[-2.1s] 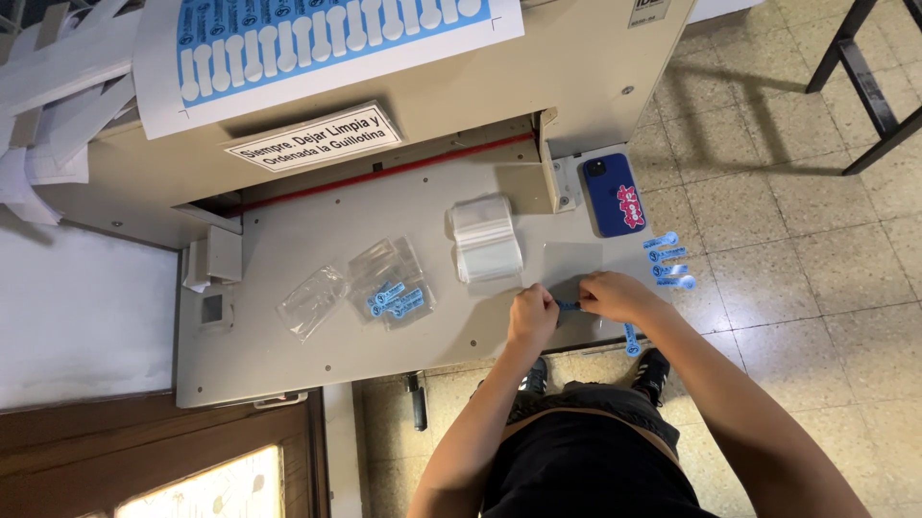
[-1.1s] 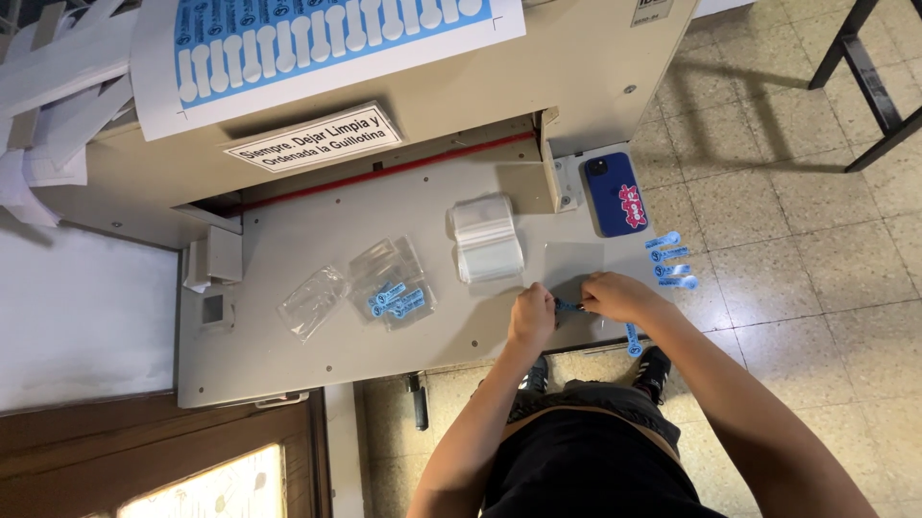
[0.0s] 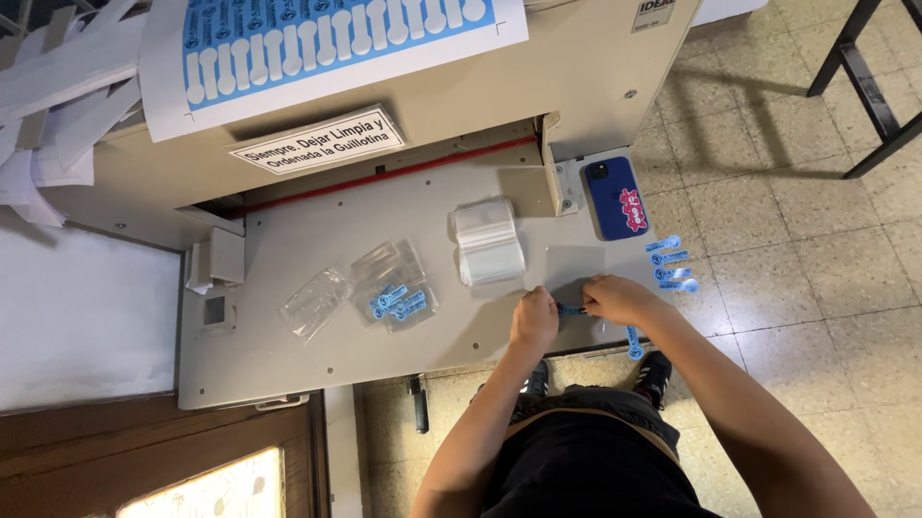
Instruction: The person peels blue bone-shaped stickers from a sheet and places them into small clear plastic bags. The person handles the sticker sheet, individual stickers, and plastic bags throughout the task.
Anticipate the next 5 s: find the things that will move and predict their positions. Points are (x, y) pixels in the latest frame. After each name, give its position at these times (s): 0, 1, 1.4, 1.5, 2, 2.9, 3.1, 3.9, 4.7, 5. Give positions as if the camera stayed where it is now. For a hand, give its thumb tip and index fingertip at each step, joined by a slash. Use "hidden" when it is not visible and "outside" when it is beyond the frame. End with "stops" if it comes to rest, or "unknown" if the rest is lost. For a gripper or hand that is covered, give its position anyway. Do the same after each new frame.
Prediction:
blue bone-shaped sticker: (571, 309) (569, 310) (571, 311) (571, 311) (575, 307) (591, 335) (548, 327) (402, 298) hidden hidden
small clear plastic bag: (576, 283) (576, 283) (576, 283) (576, 283) (579, 285) (597, 310) (521, 296) (387, 280) stops
blue bone-shaped sticker: (634, 342) (634, 342) (634, 342) (634, 342) (634, 342) (634, 342) (633, 337) (488, 297) (509, 337) (505, 327)
left hand: (549, 304)/(549, 311) (549, 307)/(547, 307) (547, 309)/(543, 307) (547, 309)/(543, 306) (549, 304)/(547, 308) (578, 340)/(581, 334) (496, 315)/(496, 306) (394, 314)/(386, 304) (493, 316)/(498, 284) (490, 312)/(498, 281)
right hand: (583, 305)/(592, 310) (584, 306)/(591, 310) (587, 308)/(594, 304) (585, 309)/(595, 301) (605, 313)/(635, 316) (688, 314)/(693, 323) (640, 356)/(633, 362) (495, 334)/(490, 297) (518, 360)/(510, 327) (513, 348)/(506, 316)

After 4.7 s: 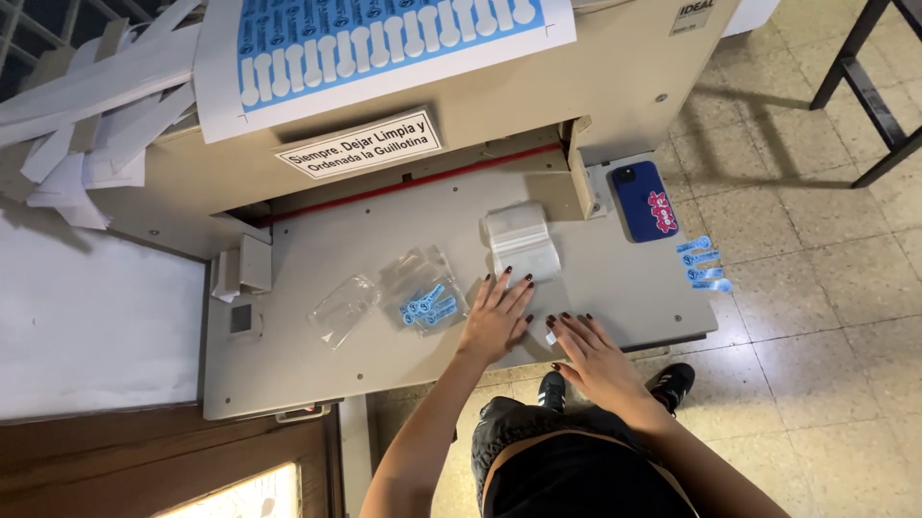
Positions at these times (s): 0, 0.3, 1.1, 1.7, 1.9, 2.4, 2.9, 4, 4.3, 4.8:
blue bone-shaped sticker: (550, 338) (546, 328) (611, 355) (638, 352) (637, 352) (627, 326) (591, 334) (585, 304) (580, 315) (583, 324)
small clear plastic bag: (527, 295) (538, 302) (585, 301) (588, 302) (587, 303) (586, 300) stops
left hand: (529, 320)/(532, 289) (526, 315)/(533, 285) (569, 332)/(574, 299) (574, 342)/(576, 300) (573, 342)/(577, 300) (595, 335)/(605, 329) (590, 333)/(592, 337) (574, 325)/(577, 297) (574, 334)/(569, 294) (569, 345)/(566, 294)
right hand: (557, 363)/(549, 329) (552, 351)/(545, 318) (608, 375)/(599, 340) (635, 377)/(616, 341) (635, 376)/(618, 341) (621, 368)/(612, 333) (603, 349)/(592, 365) (602, 306)/(598, 307) (595, 314)/(596, 313) (597, 316)/(600, 316)

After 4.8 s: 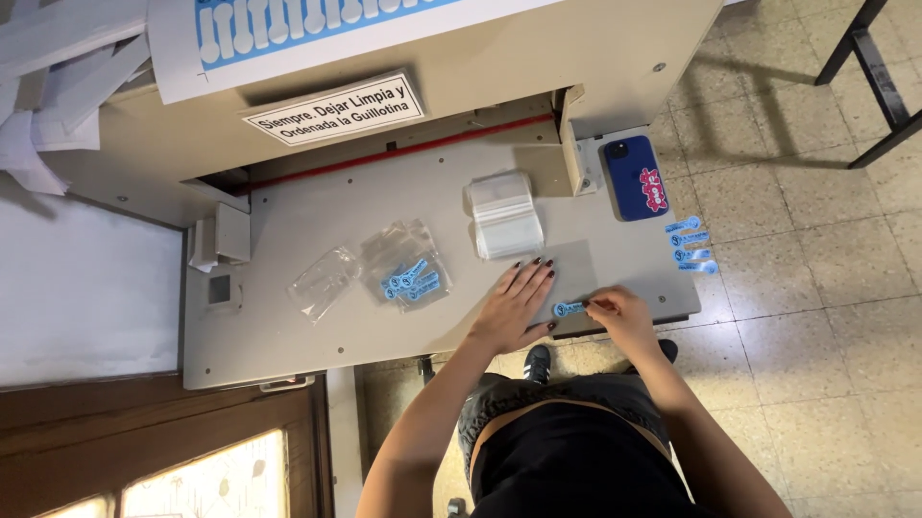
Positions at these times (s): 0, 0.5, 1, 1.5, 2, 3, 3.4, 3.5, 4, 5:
blue bone-shaped sticker: (569, 308) (572, 308) (571, 310) (571, 309) (572, 308) (573, 309) (579, 308) (579, 308) (575, 321) (424, 263)
small clear plastic bag: (571, 279) (566, 280) (567, 282) (567, 283) (567, 281) (570, 280) (571, 281) (571, 281) (574, 295) (405, 252)
blue bone-shaped sticker: (697, 265) (697, 265) (697, 265) (697, 265) (697, 265) (697, 265) (697, 265) (697, 265) (697, 265) (784, 285)
left hand: (555, 328)/(554, 276) (550, 329)/(569, 303) (544, 330)/(556, 318) (550, 330)/(561, 308) (566, 340)/(563, 310) (566, 333)/(562, 310) (567, 334)/(563, 309) (569, 335)/(564, 310) (557, 326)/(558, 319) (410, 253)/(403, 239)
right hand: (585, 299)/(588, 299) (583, 300)/(590, 300) (584, 300)/(591, 303) (585, 300)/(591, 304) (583, 301)/(592, 306) (583, 301)/(602, 310) (626, 301)/(667, 316) (617, 301)/(662, 316) (671, 297)/(702, 303) (739, 318)/(795, 296)

